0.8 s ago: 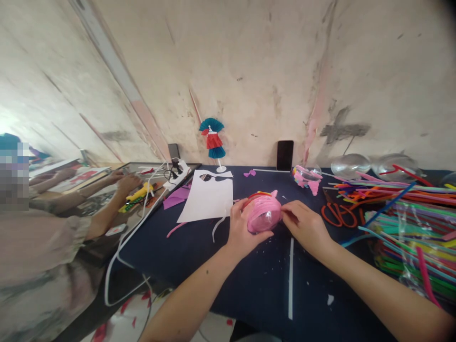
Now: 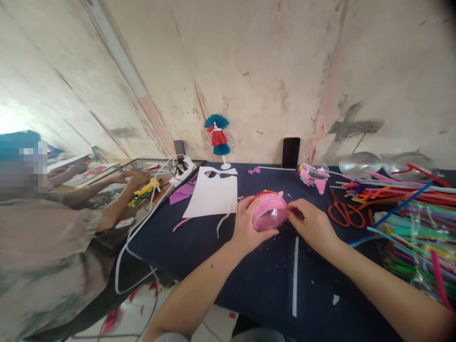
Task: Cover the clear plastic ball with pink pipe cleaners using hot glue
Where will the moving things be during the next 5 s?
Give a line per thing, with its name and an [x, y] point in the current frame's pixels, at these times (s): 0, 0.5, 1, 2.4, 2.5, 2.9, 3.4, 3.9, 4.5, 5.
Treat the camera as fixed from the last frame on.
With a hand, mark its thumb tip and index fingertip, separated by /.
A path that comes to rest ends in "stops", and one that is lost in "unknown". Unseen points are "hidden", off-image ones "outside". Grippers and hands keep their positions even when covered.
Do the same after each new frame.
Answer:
clear plastic ball wrapped in pink pipe cleaners: [269, 211] [268, 210] [269, 212] [265, 209] [264, 208] [258, 205] [256, 203] [248, 198] [267, 206] [265, 206]
black hot glue gun with white glue stick: hidden hidden [296, 230] [296, 230] [296, 230] [306, 226] [312, 232] [320, 245] [320, 270] [320, 243]
left hand: [279, 234]/[260, 199] [275, 227]/[258, 198] [274, 228]/[262, 200] [268, 223]/[249, 195] [268, 223]/[248, 195] [262, 216]/[241, 192] [259, 214]/[239, 192] [251, 210]/[228, 189] [272, 225]/[254, 196] [272, 220]/[247, 193]
right hand: [290, 210]/[287, 213] [285, 219]/[275, 212] [277, 227]/[266, 220] [323, 194]/[321, 192] [329, 203]/[325, 203] [311, 236]/[306, 224] [320, 242]/[311, 234] [331, 264]/[316, 255] [334, 284]/[313, 273] [316, 258]/[303, 249]

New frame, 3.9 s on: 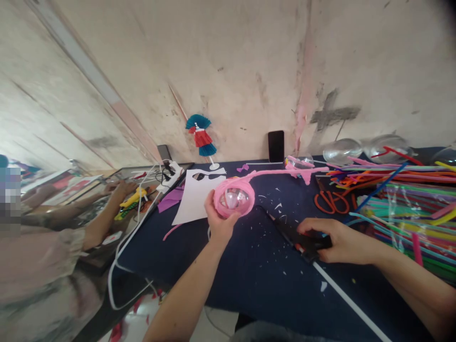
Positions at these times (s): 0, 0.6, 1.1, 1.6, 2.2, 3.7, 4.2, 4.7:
clear plastic ball wrapped in pink pipe cleaners: [234, 198] [255, 203] [252, 203] [259, 207] [265, 209] [262, 203] stops
black hot glue gun with white glue stick: [299, 239] [301, 264] [295, 239] [307, 236] [310, 220] [308, 216] [312, 220] [299, 219]
left hand: [238, 209]/[213, 191] [262, 221]/[240, 195] [260, 217]/[233, 193] [269, 228]/[244, 197] [269, 232]/[266, 214] [267, 210]/[271, 206] [265, 207]/[263, 209] [262, 211]/[263, 211]
right hand: [317, 253]/[303, 246] [320, 272]/[300, 264] [300, 251]/[289, 243] [303, 244]/[294, 233] [304, 231]/[307, 218] [297, 226]/[298, 210] [302, 232]/[300, 226] [295, 226]/[292, 231]

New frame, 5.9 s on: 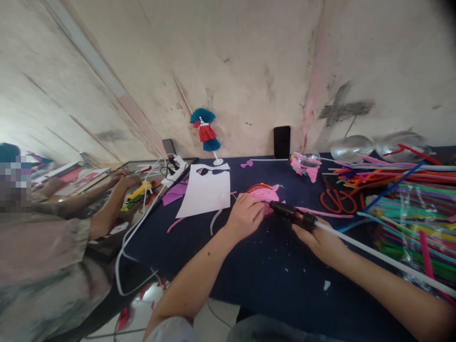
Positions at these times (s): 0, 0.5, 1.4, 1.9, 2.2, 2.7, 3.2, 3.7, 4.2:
black hot glue gun with white glue stick: [294, 215] [295, 215] [295, 215] [295, 215] [295, 215] [300, 215] [300, 216] [317, 209] [307, 250]
right hand: [294, 224]/[294, 228] [295, 224]/[297, 229] [296, 224]/[299, 231] [296, 225]/[300, 231] [296, 224]/[298, 229] [300, 224]/[304, 230] [299, 224]/[304, 231] [311, 218]/[309, 220] [316, 258]/[302, 245]

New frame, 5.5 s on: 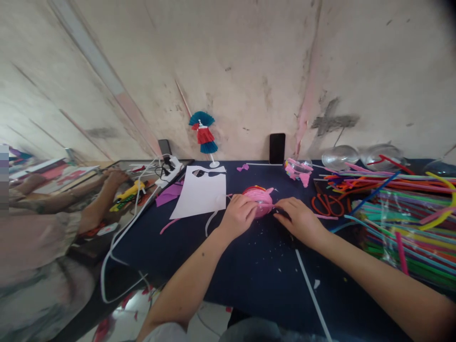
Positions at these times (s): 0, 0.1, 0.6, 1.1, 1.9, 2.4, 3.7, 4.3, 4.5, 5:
left hand: [256, 207]/[259, 207] [255, 206]/[258, 206] [254, 203]/[252, 193] [250, 202]/[253, 197] [252, 200]/[252, 197] [256, 200]/[251, 198] [245, 202]/[248, 197] [247, 203]/[249, 197] [247, 202]/[249, 197] [241, 197]/[247, 196]
right hand: [277, 212]/[274, 209] [270, 207]/[269, 207] [266, 203]/[265, 206] [267, 202]/[265, 205] stops

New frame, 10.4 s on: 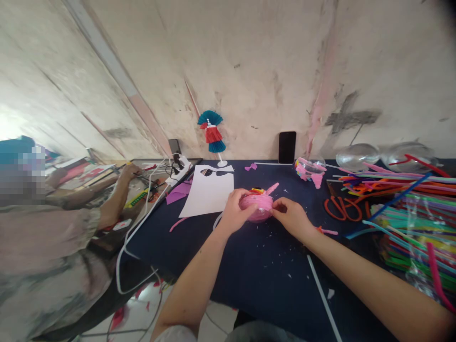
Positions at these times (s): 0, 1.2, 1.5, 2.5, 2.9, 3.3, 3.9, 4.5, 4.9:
left hand: [256, 206]/[251, 195] [262, 207]/[251, 197] [257, 204]/[248, 196] [247, 195]/[248, 197] [249, 196]/[248, 197] [255, 204]/[248, 196] [258, 204]/[251, 196] [255, 199]/[251, 196] [258, 203]/[251, 196]
right hand: [272, 210]/[272, 210] [274, 208]/[274, 208] [279, 207]/[277, 210] [276, 205]/[275, 208] [276, 206]/[275, 208] [275, 205]/[275, 207] [271, 208]/[261, 207] [271, 207]/[263, 207] [274, 204]/[270, 202]

